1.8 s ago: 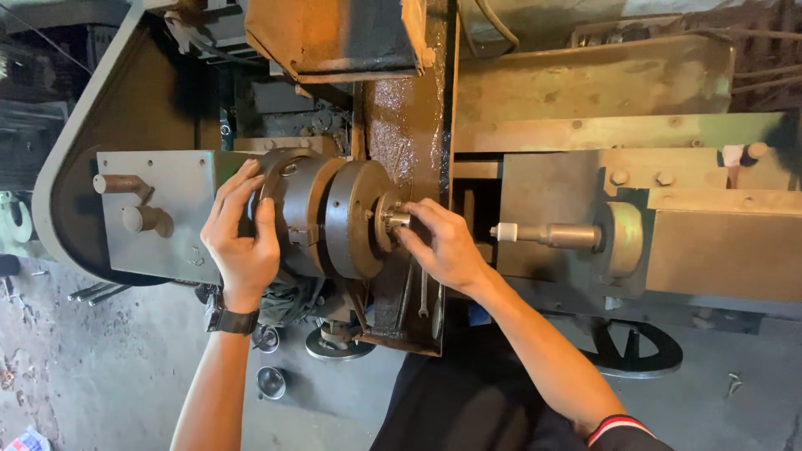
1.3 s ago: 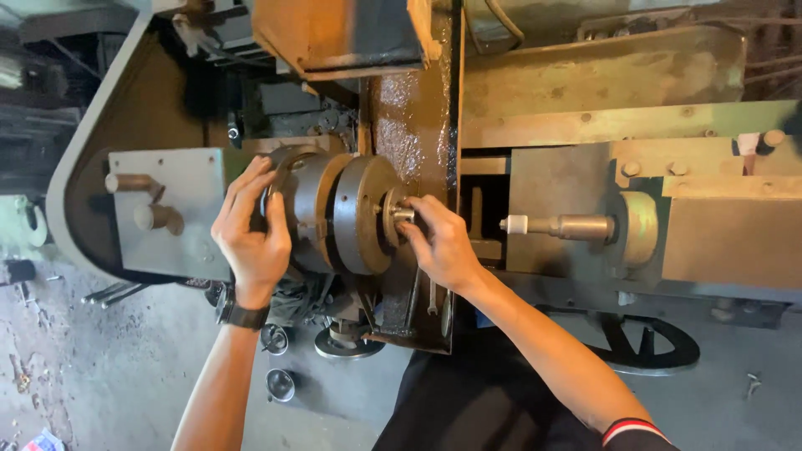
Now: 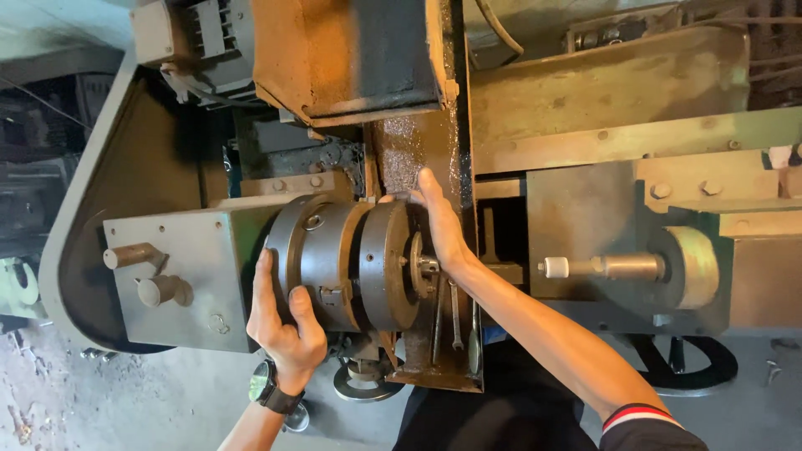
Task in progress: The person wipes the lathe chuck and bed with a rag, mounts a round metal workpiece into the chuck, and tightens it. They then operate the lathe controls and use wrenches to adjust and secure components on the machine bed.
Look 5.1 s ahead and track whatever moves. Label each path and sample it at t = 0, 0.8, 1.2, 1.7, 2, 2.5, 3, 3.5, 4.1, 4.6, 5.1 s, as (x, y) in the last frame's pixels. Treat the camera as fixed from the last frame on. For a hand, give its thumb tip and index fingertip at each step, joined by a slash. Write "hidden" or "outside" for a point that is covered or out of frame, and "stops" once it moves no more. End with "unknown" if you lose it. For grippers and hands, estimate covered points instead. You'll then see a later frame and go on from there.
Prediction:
round steel lathe chuck: (345, 266) (336, 298) (318, 329) (299, 347) (323, 300) (320, 246) (330, 259) (268, 362) stops
small steel gear sleeve: (426, 266) (426, 266) (426, 266) (426, 266) hidden hidden hidden (419, 267) (184, 333) (181, 321) (181, 321)
short shiny steel pin: (434, 266) hidden hidden hidden hidden hidden hidden (436, 277) (170, 336) (160, 329) (160, 329)
grey-green rag: (288, 329) (288, 329) (288, 329) (288, 329) (288, 329) (288, 329) (288, 329) (288, 329) (319, 334) (303, 394) outside
metal spoon with bent handle: (474, 332) (451, 338) (444, 335) (424, 363) (382, 426) (396, 350) (391, 352) (452, 324) stops
left hand: (293, 287)/(259, 254) (283, 300)/(244, 276) (290, 299)/(249, 273) (276, 326)/(224, 306) (428, 281)/(431, 267) (431, 251)/(425, 230) (452, 262)/(432, 244) (431, 305)/(426, 281) (176, 361)/(138, 349) (246, 419)/(231, 415) outside
right hand: (428, 174)/(383, 203) (467, 366)/(487, 342) (448, 360)/(470, 348) (445, 377)/(434, 372) (407, 407)/(381, 396) (402, 354)/(393, 341) (399, 365)/(385, 349) (454, 354)/(459, 338) (310, 361)/(308, 336) outside/(325, 447) outside

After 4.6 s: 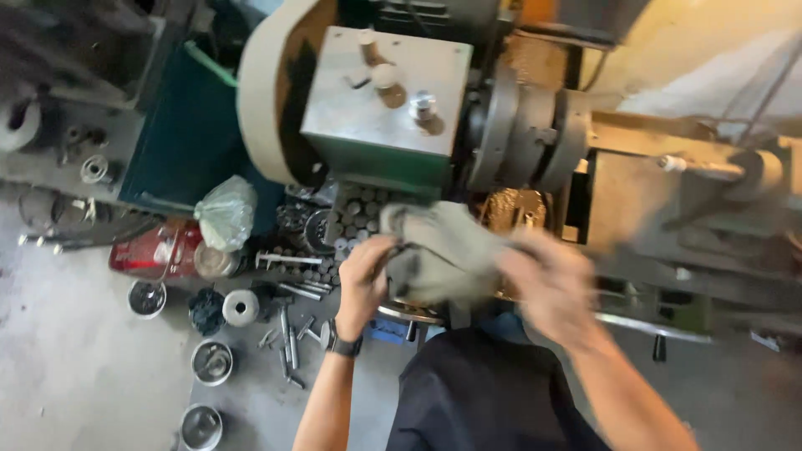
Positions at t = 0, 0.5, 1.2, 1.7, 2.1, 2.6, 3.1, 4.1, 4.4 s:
round steel lathe chuck: (531, 138) (531, 138) (523, 138) (499, 143) (503, 137) (521, 134) (491, 143) (541, 142) (541, 142)
grey-green rag: (441, 253) outside (723, 221) (593, 162) (596, 185) (596, 188) (607, 184) outside outside
left hand: (394, 252)/(392, 237) (720, 394)/(734, 379) (555, 78)/(539, 63) (497, 84)/(472, 76) (482, 215)/(467, 194) (519, 78)/(518, 46) (500, 78)/(475, 76) (599, 276)/(599, 277) (498, 275)/(509, 292)
right hand: (526, 258)/(514, 254) outside (647, 239)/(643, 194) (562, 184)/(568, 144) (558, 173)/(557, 149) (574, 166)/(566, 157) (565, 185)/(556, 155) outside outside

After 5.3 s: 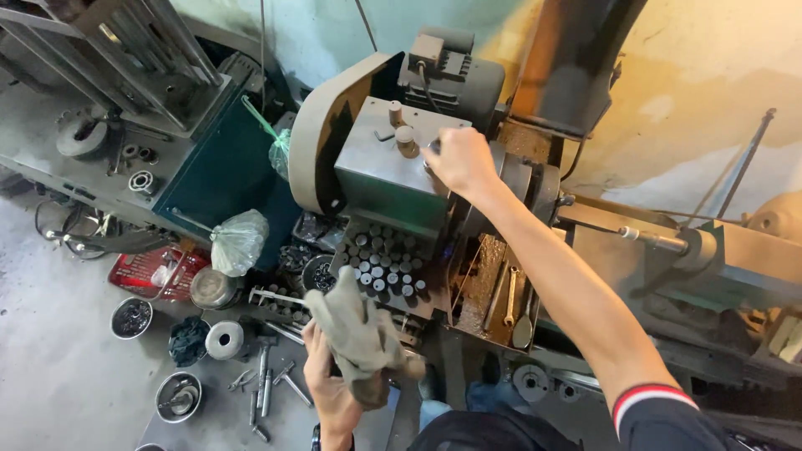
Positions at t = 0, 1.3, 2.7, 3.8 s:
small steel gear sleeve: (434, 153) (434, 153) (434, 153) (495, 191)
short shiny steel pin: (435, 145) (426, 278) (442, 299) (570, 289)
grey-green rag: (357, 332) (405, 296) (410, 291) (418, 227)
left hand: (381, 353)/(349, 318) (405, 272)/(413, 266) (418, 315)/(404, 294) (497, 203)/(493, 180)
right hand: (425, 158)/(443, 155) (431, 294)/(435, 275) (447, 307)/(439, 304) (578, 299)/(569, 279)

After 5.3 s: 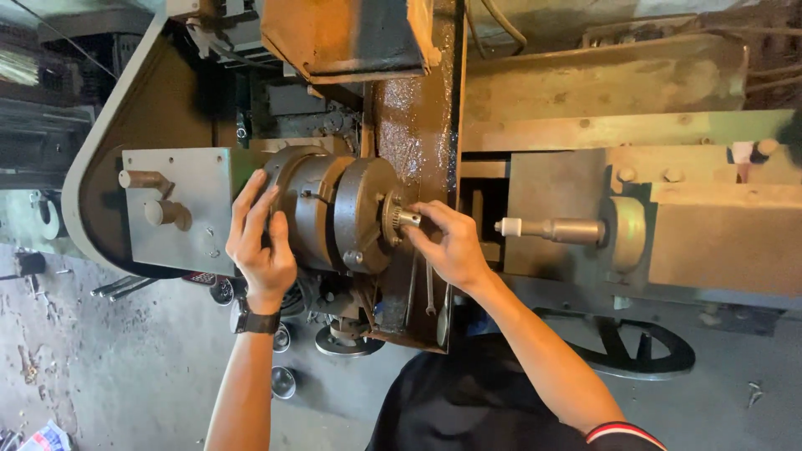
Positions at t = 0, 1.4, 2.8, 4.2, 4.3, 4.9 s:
round steel lathe chuck: (331, 213) (338, 209) (314, 223) (300, 242) (284, 251) (330, 187)
metal spoon with bent handle: (445, 307) (445, 307) (428, 287) (421, 270) (412, 288) (376, 286)
left hand: (274, 211)/(274, 186) (292, 211)/(269, 174) (268, 227)/(240, 201) (276, 251)/(234, 229) (267, 271)/(221, 251) (424, 204)/(410, 184)
right hand: (408, 228)/(412, 205) (423, 138)/(382, 158) (420, 242)/(422, 230) (421, 307)/(423, 302) (406, 335)/(401, 333) (364, 305)/(362, 286)

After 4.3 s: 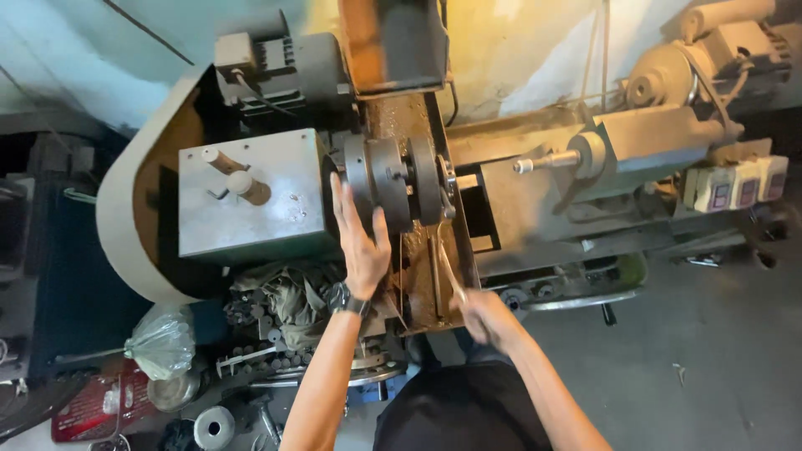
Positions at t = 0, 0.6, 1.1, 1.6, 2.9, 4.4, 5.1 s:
round steel lathe chuck: (395, 183) (377, 182) (366, 187) (401, 177) (380, 188) (399, 187) (399, 187)
metal spoon with bent handle: (450, 269) (428, 263) (416, 260) (426, 262) (419, 266) (471, 264) (471, 264)
left hand: (375, 208)/(350, 181) (459, 177)/(442, 171) (470, 149)/(443, 166) (449, 110)/(445, 124) (460, 186)/(448, 176) (265, 309)/(245, 299) unknown
right hand: (461, 305)/(453, 310) (425, 276)/(413, 268) (411, 282)/(401, 274) (414, 281)/(404, 275) (418, 280)/(407, 278) (317, 303)/(316, 285) unknown

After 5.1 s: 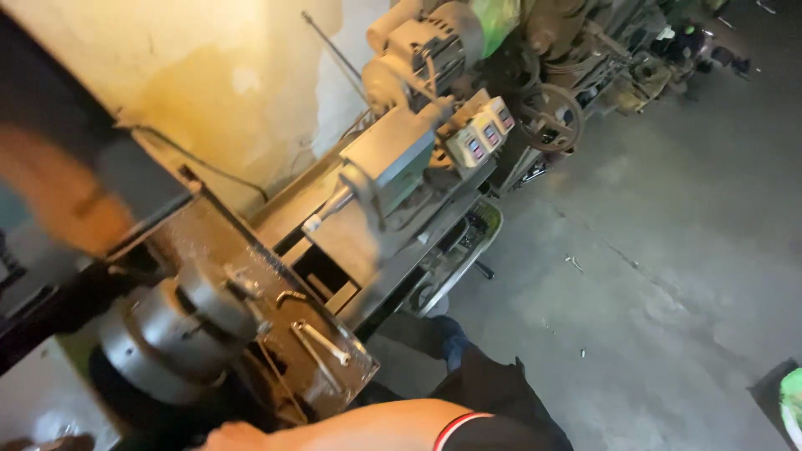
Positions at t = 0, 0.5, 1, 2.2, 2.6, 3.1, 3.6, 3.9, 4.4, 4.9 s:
metal spoon with bent handle: (328, 319) (328, 319) (328, 319) (328, 319) (328, 319) (328, 319) (328, 319) (318, 311) (317, 308) (302, 299)
shiny combination wrench: (325, 343) (325, 343) (325, 343) (325, 343) (325, 343) (325, 343) (325, 343) (325, 343) (325, 343) (294, 342)
strip of sandpaper: hidden hidden hidden (421, 130) (435, 203) (407, 250) (368, 321) (352, 296) (324, 300) hidden

